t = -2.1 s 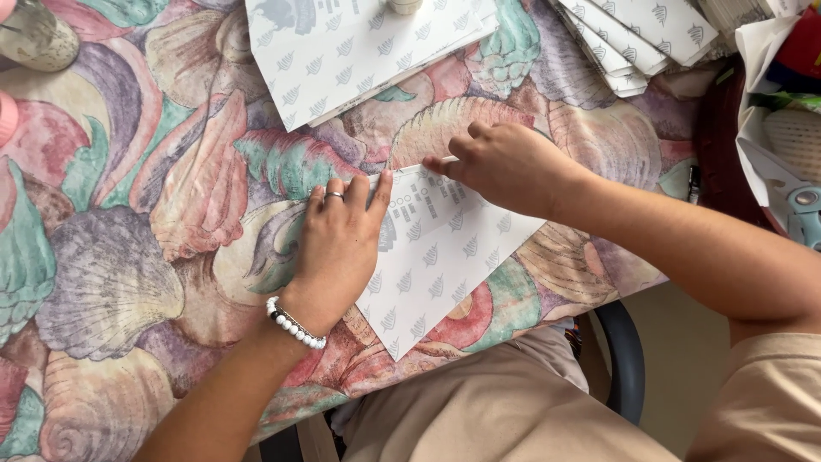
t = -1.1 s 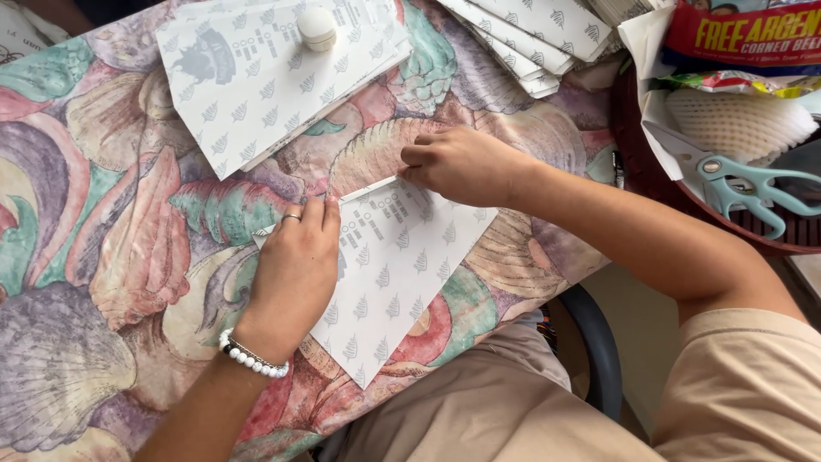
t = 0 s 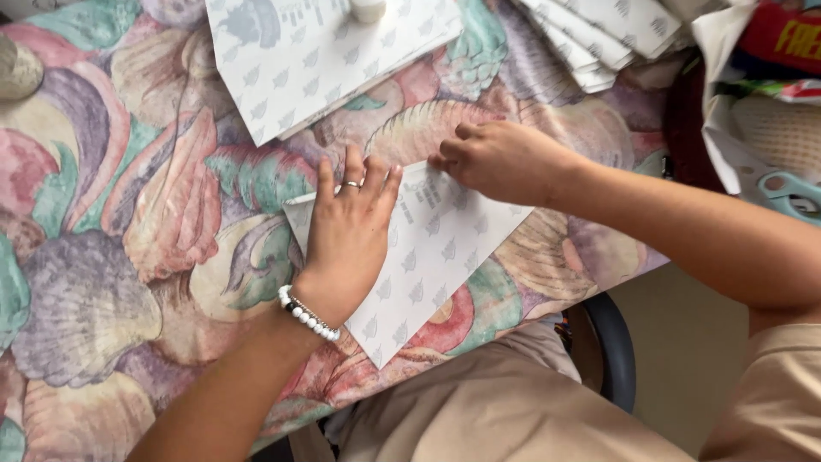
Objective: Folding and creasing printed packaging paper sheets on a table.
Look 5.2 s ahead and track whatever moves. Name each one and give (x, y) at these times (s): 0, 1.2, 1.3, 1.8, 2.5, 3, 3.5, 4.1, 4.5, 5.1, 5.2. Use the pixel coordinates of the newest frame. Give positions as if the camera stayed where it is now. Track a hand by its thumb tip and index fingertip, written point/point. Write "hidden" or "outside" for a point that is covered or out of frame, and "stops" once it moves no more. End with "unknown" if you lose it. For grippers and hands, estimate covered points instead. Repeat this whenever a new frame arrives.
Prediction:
white printed paper sheet: (408, 250) (400, 251) (402, 252) (411, 243) (415, 241) (415, 250) (419, 241) (430, 242) (379, 116) (358, 150) (393, 156)
left hand: (376, 211)/(396, 173) (350, 230)/(345, 185) (362, 229)/(352, 181) (367, 231)/(352, 181) (370, 233)/(380, 178) (369, 233)/(378, 180) (373, 202)/(372, 173) (430, 189)/(414, 174) (319, 126)/(313, 91) (311, 218)/(302, 169) (282, 288)/(293, 214)
right hand: (459, 166)/(455, 169) (422, 193)/(392, 166) (420, 195)/(388, 168) (518, 138)/(489, 124) (475, 163)/(473, 166) (408, 187)/(403, 180) (549, 141)/(520, 129) (544, 169)/(544, 120) (434, 134)/outside (423, 174)/(427, 129) (454, 183)/(446, 120)

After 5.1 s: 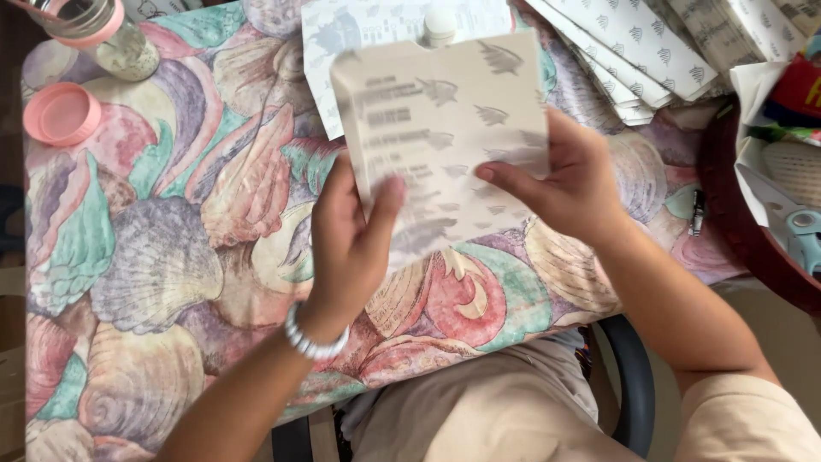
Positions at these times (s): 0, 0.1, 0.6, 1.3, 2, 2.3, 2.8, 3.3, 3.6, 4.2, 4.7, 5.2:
white printed paper sheet: (443, 144) (470, 152) (474, 203) (479, 206) (473, 215) (469, 210) (462, 213) (468, 215) (471, 217) (479, 220) stops
left hand: (403, 191)/(397, 153) (388, 235)/(389, 186) (379, 207)/(380, 194) (376, 227)/(387, 219) (387, 260)/(387, 251) (381, 258)/(384, 247) (372, 255)/(388, 250) (379, 259)/(399, 252) (390, 261)/(400, 257) (393, 257)/(404, 255) stops
right hand: (490, 172)/(498, 135) (520, 180)/(520, 126) (466, 191)/(434, 178) (435, 288)/(417, 268) (435, 289)/(423, 273) (428, 262)/(420, 250) (447, 254)/(438, 246) (466, 254)/(459, 246) (505, 249)/(489, 245) (516, 250)/(507, 241) (463, 260)/(458, 252) (455, 261)/(448, 254)

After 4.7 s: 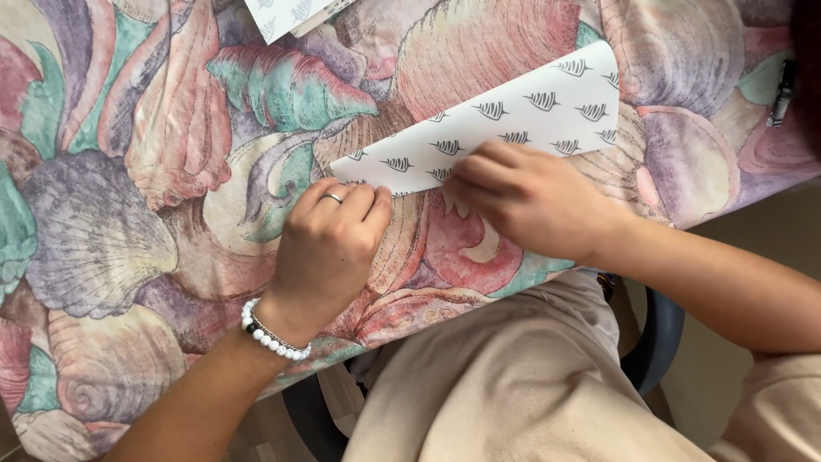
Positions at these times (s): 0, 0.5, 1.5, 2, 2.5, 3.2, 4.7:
white printed paper sheet: (485, 128) (482, 126) (469, 135) (471, 132) (478, 131) (464, 131) (479, 119)
left hand: (369, 196)/(384, 194) (368, 193)/(379, 193) (354, 203)/(376, 186) (377, 189)/(405, 180) (392, 189)/(408, 178) (392, 190)/(417, 173) (382, 198)/(457, 173)
right hand: (460, 191)/(452, 181) (449, 192)/(440, 184) (549, 67)/(551, 60) (526, 171)/(512, 167) (548, 162)/(545, 152) (443, 144)/(437, 107) (435, 151)/(423, 109)

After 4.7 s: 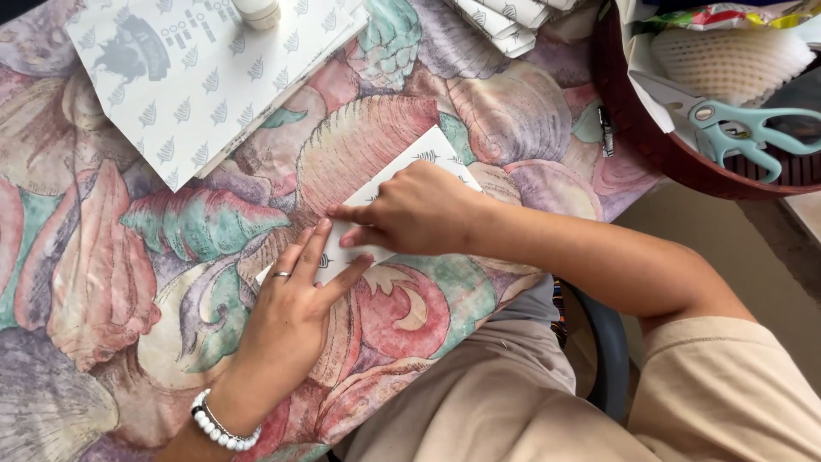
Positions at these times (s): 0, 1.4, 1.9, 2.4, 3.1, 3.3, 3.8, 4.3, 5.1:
white printed paper sheet: (378, 205) (357, 225) (351, 229) (363, 224) (337, 157) (319, 133) outside outside outside
left hand: (311, 293)/(371, 255) (300, 311)/(342, 254) (302, 317)/(282, 255) (319, 290)/(298, 246) (315, 240)/(294, 251) (303, 235)/(291, 256) (277, 237)/(276, 223) (290, 236)/(281, 217) (226, 144)/(196, 121)
right hand: (345, 244)/(330, 207) (379, 255)/(340, 211) (402, 193)/(389, 165) (434, 142)/(440, 125) (460, 238)/(447, 201) (385, 179)/(384, 132) outside outside (240, 75)/(253, 69)

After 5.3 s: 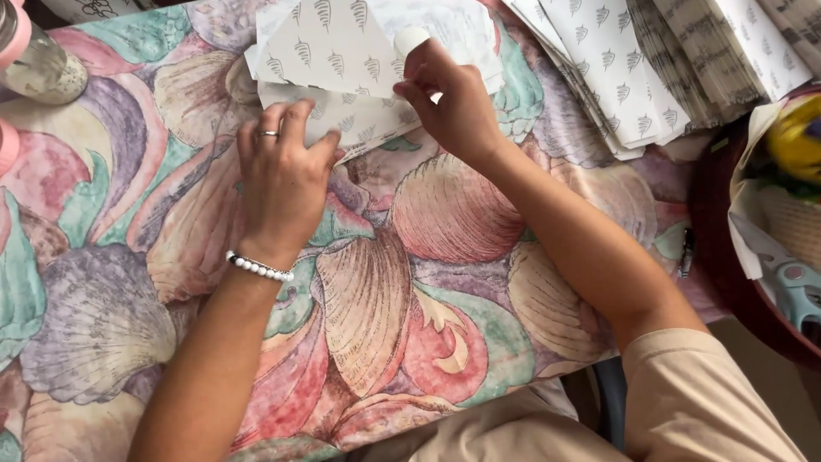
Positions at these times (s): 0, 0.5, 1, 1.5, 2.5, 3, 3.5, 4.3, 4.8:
bunch of white printed paper sheets: (353, 118) (343, 143) (338, 144) (336, 122) (327, 64) (320, 164) (224, 177) (336, 176) (352, 204)
left hand: (334, 147)/(334, 130) (329, 149)/(333, 154) (337, 140)/(313, 126) (316, 155)/(331, 167) (179, 106)/(270, 110) (251, 126)/(256, 111) (128, 173)/(99, 121) (244, 209)/(230, 176) (270, 217)/(244, 178)
right hand: (398, 90)/(414, 87) (367, 139)/(366, 139) (364, 135)/(370, 122) (386, 94)/(388, 84) (367, 126)/(387, 114) (375, 122)/(366, 81) (392, 121)/(392, 13) (469, 197)/(492, 120) (475, 188)/(511, 114)

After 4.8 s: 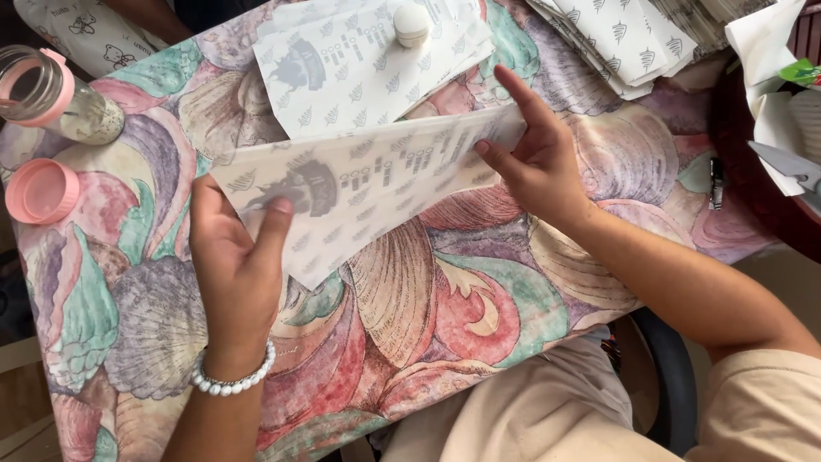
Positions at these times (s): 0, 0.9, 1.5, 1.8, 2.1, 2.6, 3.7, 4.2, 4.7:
bunch of white printed paper sheets: (359, 180) (363, 159) (360, 161) (365, 164) (365, 152) (360, 154) (356, 156) (348, 150) (343, 158)
left hand: (286, 199)/(258, 168) (286, 198)/(275, 169) (285, 196)/(275, 163) (285, 197)/(267, 164) (278, 194)/(267, 186) (263, 198)/(266, 194) (250, 190)/(254, 187) (251, 190)/(254, 189) (250, 192)/(254, 195)
right hand: (476, 149)/(499, 69) (475, 149)/(514, 56) (479, 148)/(505, 60) (466, 155)/(487, 81) (464, 154)/(481, 83) (451, 160)/(464, 128) (449, 157)/(462, 123) (477, 127)/(478, 88) (455, 119)/(461, 81)

